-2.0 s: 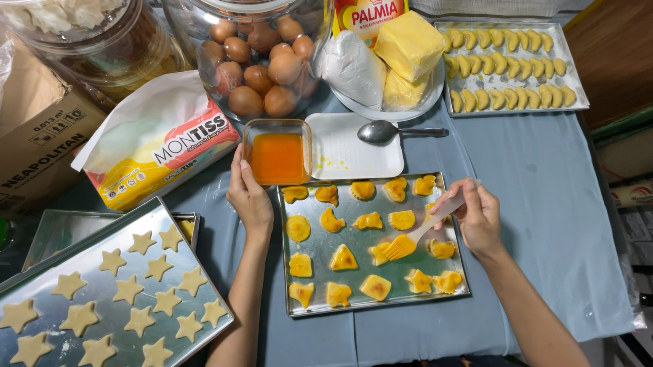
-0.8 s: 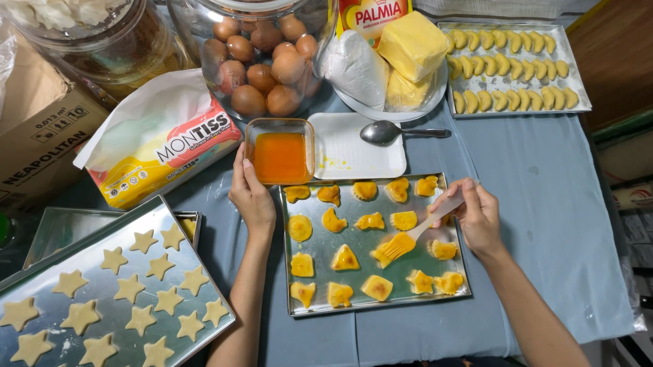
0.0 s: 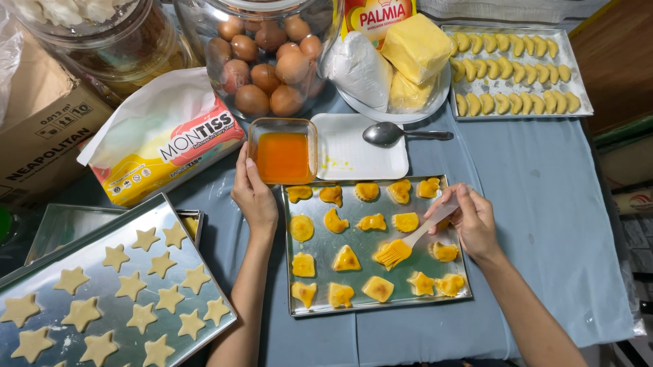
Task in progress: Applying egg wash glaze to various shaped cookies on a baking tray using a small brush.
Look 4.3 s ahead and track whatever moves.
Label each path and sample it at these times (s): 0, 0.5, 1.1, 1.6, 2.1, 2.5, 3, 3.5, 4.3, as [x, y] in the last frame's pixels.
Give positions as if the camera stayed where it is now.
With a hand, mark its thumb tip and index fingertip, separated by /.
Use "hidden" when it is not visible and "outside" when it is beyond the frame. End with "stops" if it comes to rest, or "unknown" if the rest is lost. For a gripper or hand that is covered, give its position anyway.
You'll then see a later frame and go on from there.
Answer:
silicone pastry brush with translucent handle: [418, 233] [430, 203] [329, 168] [335, 173] [349, 229] [332, 262] [329, 264] stops
right hand: [465, 186]/[446, 202] [492, 161]/[470, 172] [353, 165]/[340, 171] [366, 173]/[355, 178] [388, 183]/[375, 197] [356, 218]/[344, 232] [357, 228]/[347, 239] stops

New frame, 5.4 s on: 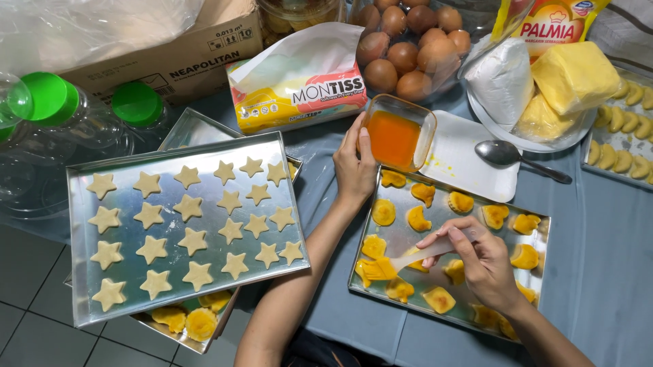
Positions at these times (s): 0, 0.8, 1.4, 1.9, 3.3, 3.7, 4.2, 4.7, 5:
silicone pastry brush with translucent handle: [412, 258] [408, 256] [416, 258] [412, 260] [426, 253] [453, 167] [455, 168] [419, 247] [419, 251]
right hand: [453, 232]/[440, 239] [455, 233]/[440, 237] [458, 232]/[444, 236] [452, 238]/[435, 242] [469, 228]/[452, 235] [500, 166]/[480, 172] [504, 170]/[484, 175] [469, 217]/[452, 227] [461, 223]/[442, 234]

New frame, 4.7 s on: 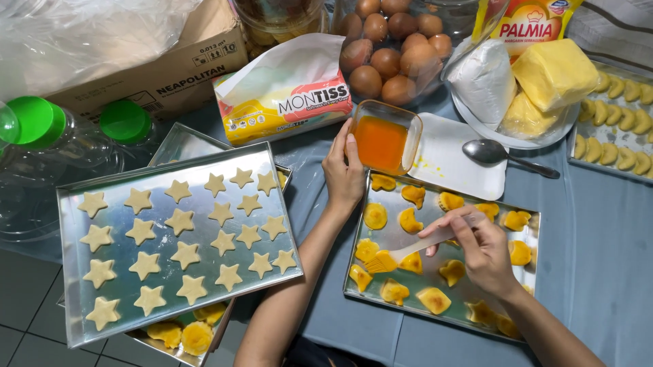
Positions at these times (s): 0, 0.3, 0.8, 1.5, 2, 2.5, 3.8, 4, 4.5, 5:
silicone pastry brush with translucent handle: [411, 250] [410, 254] [410, 256] [406, 258] [397, 260] [404, 262] [410, 235] [421, 225] [431, 163] [436, 174]
right hand: [458, 217]/[442, 229] [450, 224]/[433, 235] [448, 228]/[431, 239] [446, 228]/[430, 241] [434, 240]/[420, 246] [440, 233]/[425, 243] [458, 212]/[440, 219] [482, 202]/[460, 210] [475, 161]/[458, 164] [472, 194]/[456, 191]

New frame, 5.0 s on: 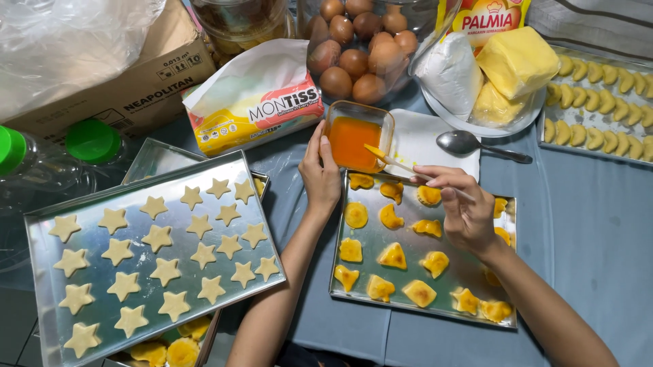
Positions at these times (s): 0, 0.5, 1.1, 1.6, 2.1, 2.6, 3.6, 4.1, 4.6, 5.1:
silicone pastry brush with translucent handle: [408, 169] [435, 174] [441, 210] [417, 258] [418, 257] [420, 261] [415, 259] [421, 267] [415, 261] [420, 268]
right hand: [444, 185]/[428, 184] [505, 172]/[479, 175] [502, 177]/[485, 188] [460, 221]/[445, 235] [462, 220]/[447, 234] [460, 221]/[444, 235] [459, 222]/[442, 235] [457, 224]/[441, 238] [460, 222]/[443, 236] [463, 224]/[445, 239]

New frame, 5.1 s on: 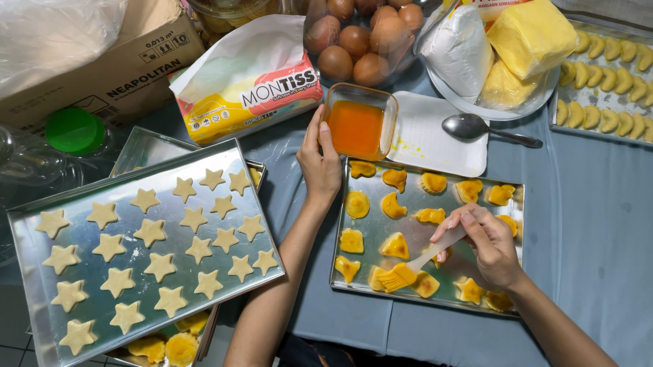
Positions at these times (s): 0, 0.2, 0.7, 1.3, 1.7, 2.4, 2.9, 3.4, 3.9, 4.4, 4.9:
silicone pastry brush with translucent handle: [423, 259] [427, 249] [419, 253] [412, 261] [412, 259] [419, 256] [441, 205] [419, 140] [448, 166] [462, 257] [467, 250]
right hand: [469, 214]/[450, 229] [477, 210]/[460, 224] [469, 214]/[451, 229] [460, 235]/[440, 245] [465, 235]/[446, 244] [471, 221]/[452, 236] [513, 182]/[488, 190] [465, 140]/[445, 145] [528, 159]/[498, 161] [503, 209]/[481, 227] [507, 208]/[484, 225]

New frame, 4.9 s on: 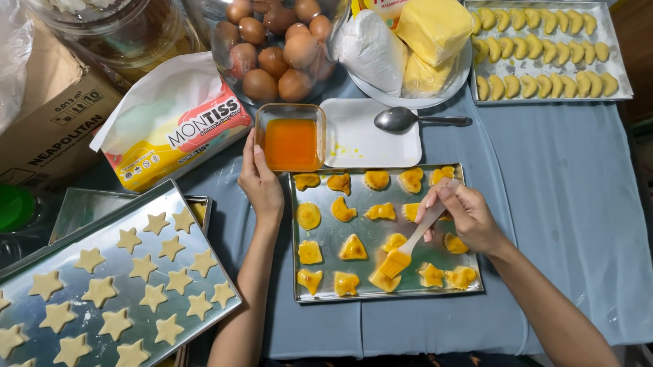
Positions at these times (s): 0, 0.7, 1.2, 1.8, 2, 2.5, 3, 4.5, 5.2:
silicone pastry brush with translucent handle: [415, 238] [415, 240] [411, 250] [411, 247] [414, 241] [406, 250] [407, 245] [417, 244] [420, 245]
right hand: [442, 190]/[426, 210] [440, 194]/[426, 214] [432, 200]/[420, 222] [435, 198]/[422, 218] [442, 192]/[429, 213] [431, 202]/[419, 223] [436, 199]/[423, 220] [437, 194]/[426, 214] [440, 193]/[431, 215]

